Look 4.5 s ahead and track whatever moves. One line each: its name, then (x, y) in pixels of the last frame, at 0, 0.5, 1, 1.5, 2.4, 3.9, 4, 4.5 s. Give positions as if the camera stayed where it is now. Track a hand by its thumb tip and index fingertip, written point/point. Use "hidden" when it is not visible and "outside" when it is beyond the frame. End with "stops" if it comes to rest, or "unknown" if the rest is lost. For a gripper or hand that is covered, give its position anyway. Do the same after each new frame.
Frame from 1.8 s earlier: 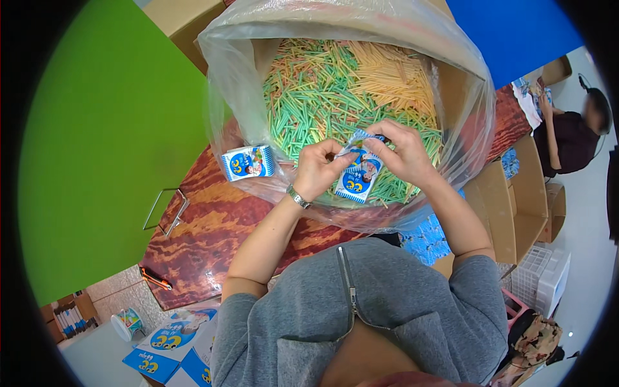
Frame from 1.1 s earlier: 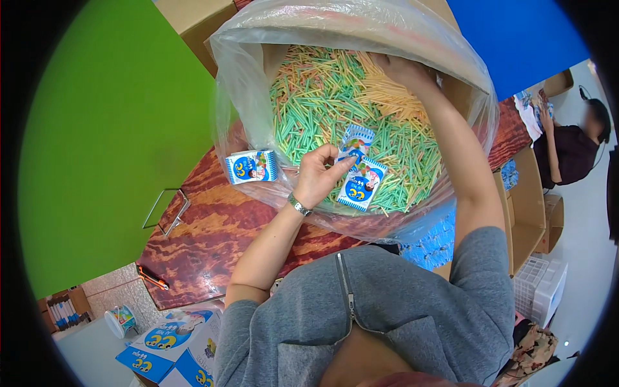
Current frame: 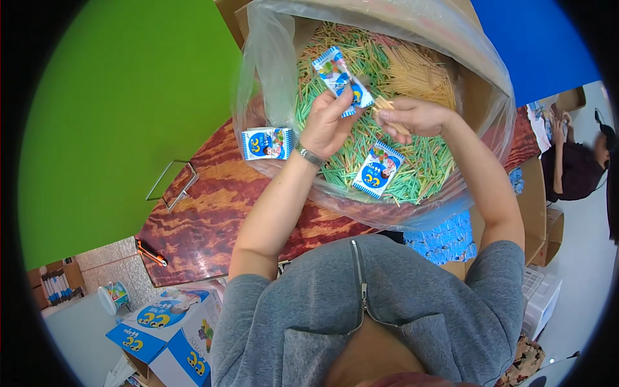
blue and white candy packet: (342, 81) (368, 83) (372, 84) (351, 92) (359, 123) (355, 137) (347, 141) (321, 140)
bunch of orange candy sticks: (391, 115) (386, 124) (381, 127) (384, 119) (381, 101) hidden hidden hidden
left hand: (345, 89)/(358, 85) (371, 93)/(379, 91) (373, 93)/(381, 92) (355, 102)/(363, 89) (361, 134)/(373, 124) (355, 152)/(342, 137) (355, 155)/(341, 138) (321, 154)/(306, 134)
right hand: (377, 112)/(382, 127) (386, 109)/(367, 121) (385, 101)/(359, 117) (377, 109)/(368, 113) (373, 107)/(365, 101) (374, 147)/(342, 108) (360, 146)/(328, 111) (324, 123)/(322, 113)

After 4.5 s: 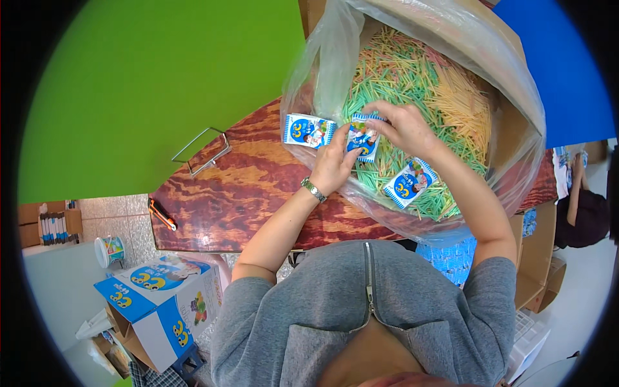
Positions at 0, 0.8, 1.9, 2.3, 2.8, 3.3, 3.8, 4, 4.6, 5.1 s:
blue and white candy packet: (363, 138) (351, 141) (347, 156) (349, 153) (352, 152) (352, 151) (360, 148) (360, 150) (370, 151) (373, 109)
stack of blue and white packets: (309, 132) (311, 130) (324, 79) (325, 80) (323, 78) (322, 113) (323, 123) (322, 124) (355, 84) (354, 85)
left hand: (360, 152)/(349, 130) (308, 138)/(322, 112) (323, 91)/(332, 69) (328, 97)/(335, 75) (358, 97)/(359, 81) (397, 14)/outside (325, 136)/(321, 106) (316, 140)/(319, 104) (356, 101)/(345, 73) (352, 96)/(356, 80)
right hand: (370, 123)/(370, 113) (357, 125)/(356, 121) (360, 150)/(356, 144) (360, 146)/(358, 140) (360, 144)/(360, 138) (361, 143)/(362, 138) (370, 139)/(370, 133) (369, 140)/(370, 135) (381, 143)/(382, 138) (380, 93)/(380, 88)

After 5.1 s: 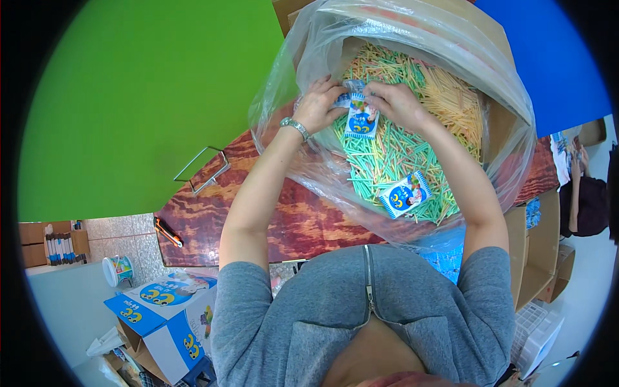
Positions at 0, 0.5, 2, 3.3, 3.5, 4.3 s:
blue and white candy packet: (362, 117) (347, 133) (330, 136) stops
blue and white candy packet: (405, 194) (405, 194) (402, 174) (392, 138) (381, 132) (378, 140)
bunch of orange candy sticks: hidden hidden hidden hidden (431, 80) (402, 131)
left hand: (341, 105)/(345, 90) (317, 149)/(310, 145) (392, 190)/(392, 171) (389, 157)/(380, 158) (380, 149)/(374, 149) (371, 146)/(365, 141)
right hand: (368, 101)/(367, 95) (358, 117)/(358, 112) (414, 173)/(402, 151) (444, 71)/(443, 52) (433, 85)/(436, 86) (413, 140)/(423, 131)

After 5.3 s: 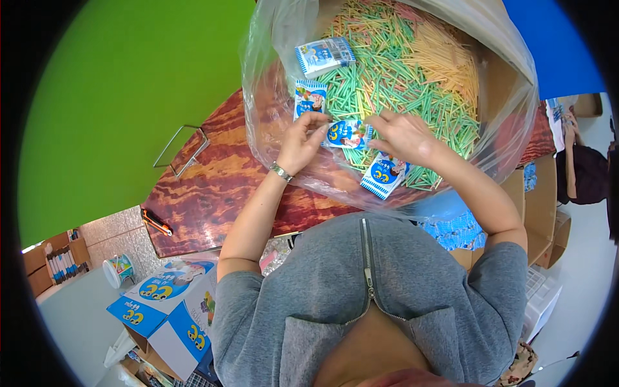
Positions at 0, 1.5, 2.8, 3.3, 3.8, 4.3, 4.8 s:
blue and white candy packet: (346, 134) (300, 107) stops
blue and white candy packet: (386, 172) (383, 163) (380, 119) (380, 119) (368, 99) (358, 95) (344, 97)
bunch of orange candy sticks: hidden hidden hidden (429, 31) (420, 38) (387, 81) hidden
left hand: (327, 128)/(326, 117) (343, 139)/(336, 117) (376, 139)/(360, 139) (378, 140)/(359, 139) (364, 119)/(348, 119) (353, 109)/(340, 105) (358, 116)/(351, 96)
right hand: (375, 141)/(377, 122) (406, 147)/(408, 144) (423, 62)/(418, 54) (439, 26)/(445, 4) (418, 43)/(420, 51) (393, 90)/(401, 80) (374, 91)/(362, 67)

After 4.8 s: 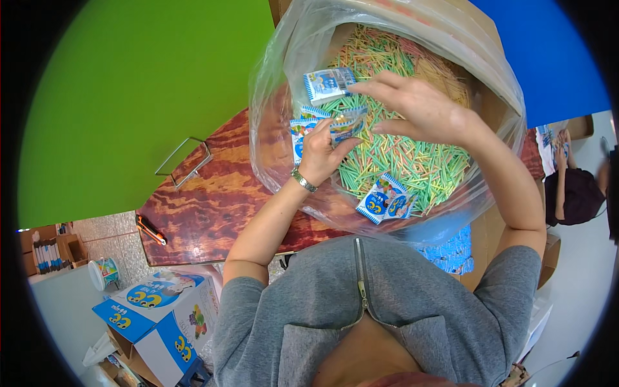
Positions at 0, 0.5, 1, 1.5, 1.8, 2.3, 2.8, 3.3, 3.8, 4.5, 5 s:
blue and white candy packet: (346, 125) (327, 155) (312, 147) (307, 151) stops
blue and white candy packet: (399, 204) (399, 204) (400, 209) (405, 209) (396, 187) (393, 152) (384, 141) (381, 141) (380, 137) (375, 125) (372, 134)
bunch of orange candy sticks: hidden hidden hidden hidden hidden hidden hidden hidden hidden (411, 101) (401, 123)
left hand: (358, 143)/(353, 124) (317, 159)/(312, 158) (311, 141)/(306, 129) (396, 200)/(393, 190) (396, 190)/(390, 183) (382, 166)/(375, 167) (376, 160)/(361, 158) (371, 160)/(358, 158) (370, 156)/(358, 153) (365, 143)/(352, 141) (356, 145)/(351, 141)
right hand: (376, 121)/(367, 99) (390, 172)/(387, 155) (412, 204)/(417, 190) (416, 203)/(415, 196) (408, 176)/(408, 165) (401, 142)/(406, 141) (450, 78)/(454, 69) (437, 93)/(442, 86) (441, 93)/(444, 78) (414, 108)/(416, 117) (409, 132)/(422, 131)

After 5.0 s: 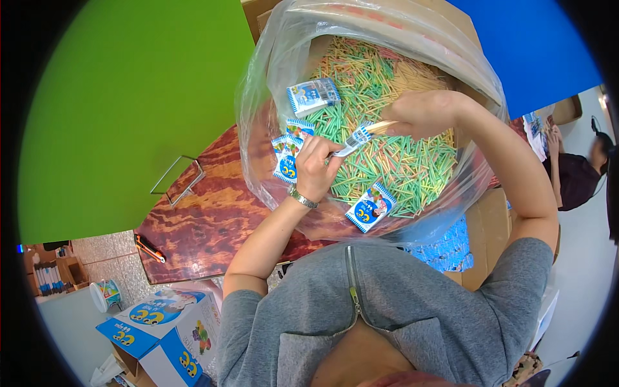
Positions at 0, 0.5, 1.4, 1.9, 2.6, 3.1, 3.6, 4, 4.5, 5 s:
blue and white candy packet: (355, 140) (353, 127) (287, 147) (296, 144) (299, 153) stops
blue and white candy packet: (370, 207) (370, 207) (370, 207) (370, 207) (370, 205) (367, 179) (375, 164) (366, 160) (366, 155) (360, 144)
left hand: (340, 153)/(335, 149) (347, 153)/(342, 138) (283, 149)/(272, 137) (291, 132)/(290, 129) (306, 159)/(284, 130) (357, 182)/(354, 163) (366, 174)/(357, 174) (360, 173)/(347, 172) (362, 169)/(350, 169) (351, 156)/(342, 154)
right hand: (389, 135)/(402, 132) (361, 151)/(339, 99) (305, 159)/(298, 144) (309, 140)/(298, 125) (382, 195)/(393, 187) (390, 173)/(391, 168) (382, 159)/(380, 150) (426, 89)/(432, 62) (426, 84)/(424, 69) (412, 100)/(413, 106)

